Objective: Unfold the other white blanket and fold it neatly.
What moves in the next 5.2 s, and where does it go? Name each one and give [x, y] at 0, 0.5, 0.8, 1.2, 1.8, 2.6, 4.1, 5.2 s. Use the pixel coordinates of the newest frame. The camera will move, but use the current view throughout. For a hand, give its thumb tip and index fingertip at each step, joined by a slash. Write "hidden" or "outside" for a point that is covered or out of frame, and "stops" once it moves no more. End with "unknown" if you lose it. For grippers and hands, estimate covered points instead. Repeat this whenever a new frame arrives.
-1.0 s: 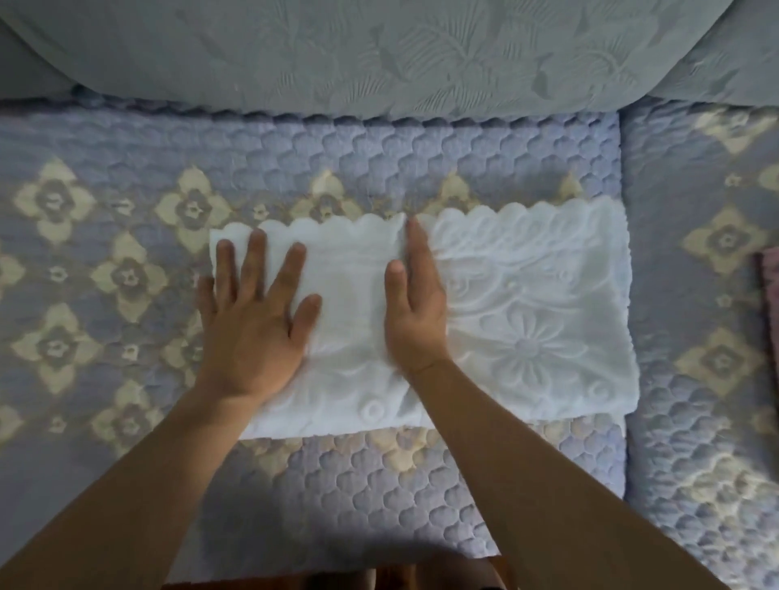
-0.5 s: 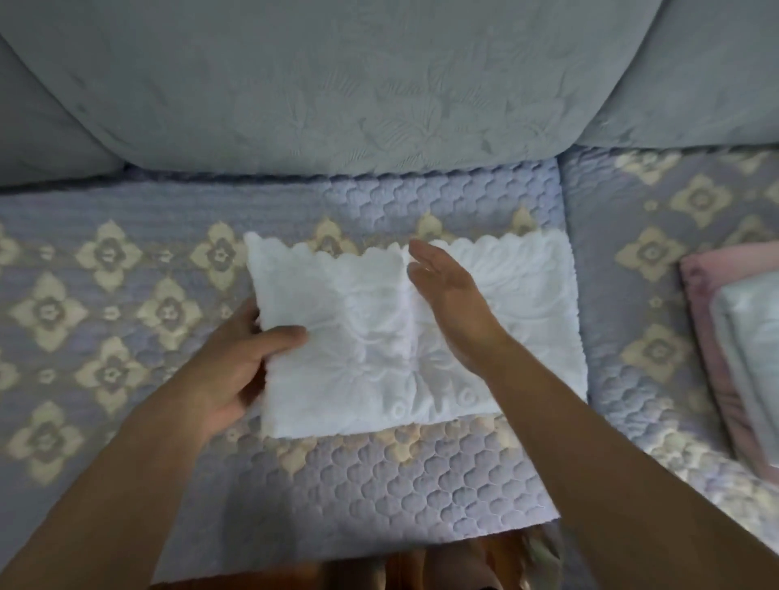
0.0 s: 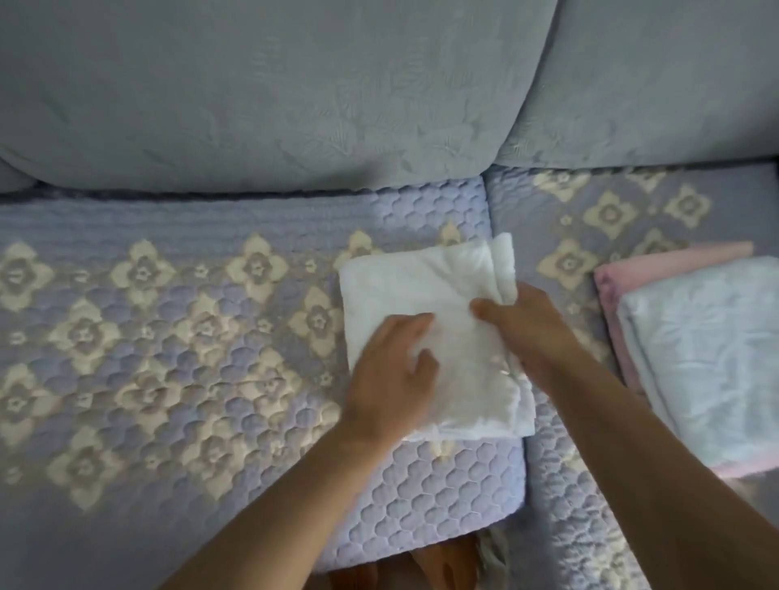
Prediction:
white embossed blanket: [436, 341] [438, 331] [424, 336] [433, 339] outside outside outside hidden
pale blue-white folded blanket: [712, 359] [712, 359] [712, 359] [712, 359] hidden hidden outside hidden
pink folded blanket: [623, 328] [623, 328] [623, 328] [623, 328] [623, 328] [623, 328] [671, 296] hidden
left hand: [427, 354]/[433, 317] [424, 357]/[419, 305] [416, 356]/[415, 306] [398, 352]/[384, 343] outside [777, 348]/[716, 321] [770, 359]/[679, 320] unknown
right hand: [469, 302]/[474, 295] [458, 301]/[482, 260] [465, 300]/[495, 278] [476, 320]/[495, 323] outside outside outside unknown

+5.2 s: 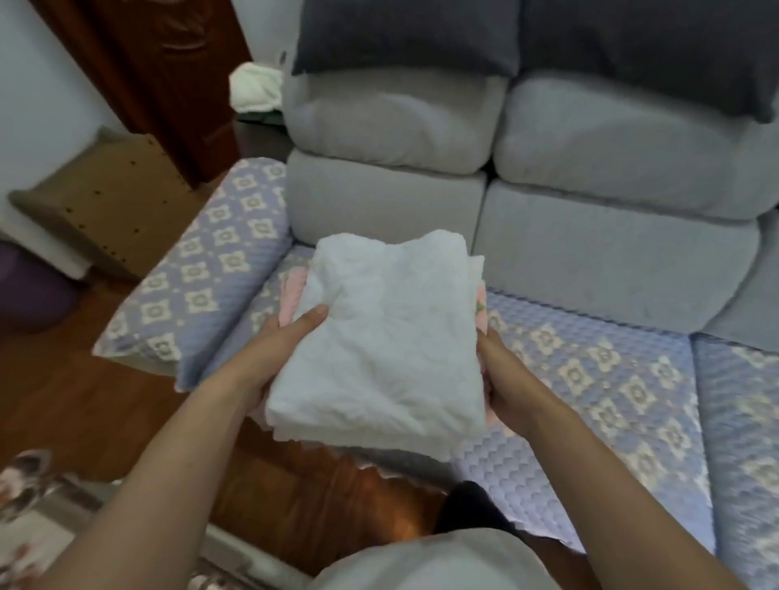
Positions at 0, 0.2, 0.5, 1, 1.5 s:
white embossed blanket: [383, 341] [307, 295] [212, 264] [98, 247] [160, 140]
pale blue-white folded blanket: [476, 270] [404, 228] [286, 201] [168, 203] [209, 116]
pink folded blanket: [292, 296] [221, 258] [136, 245] [56, 232] [130, 122]
left hand: [324, 303]/[298, 304] [250, 264]/[246, 276] [149, 241]/[166, 266] [36, 214]/[55, 232] [128, 118]/[139, 132]
right hand: [452, 312]/[443, 304] [362, 270]/[363, 267] [239, 225]/[254, 232] [143, 236]/[164, 237] [180, 128]/[197, 135]

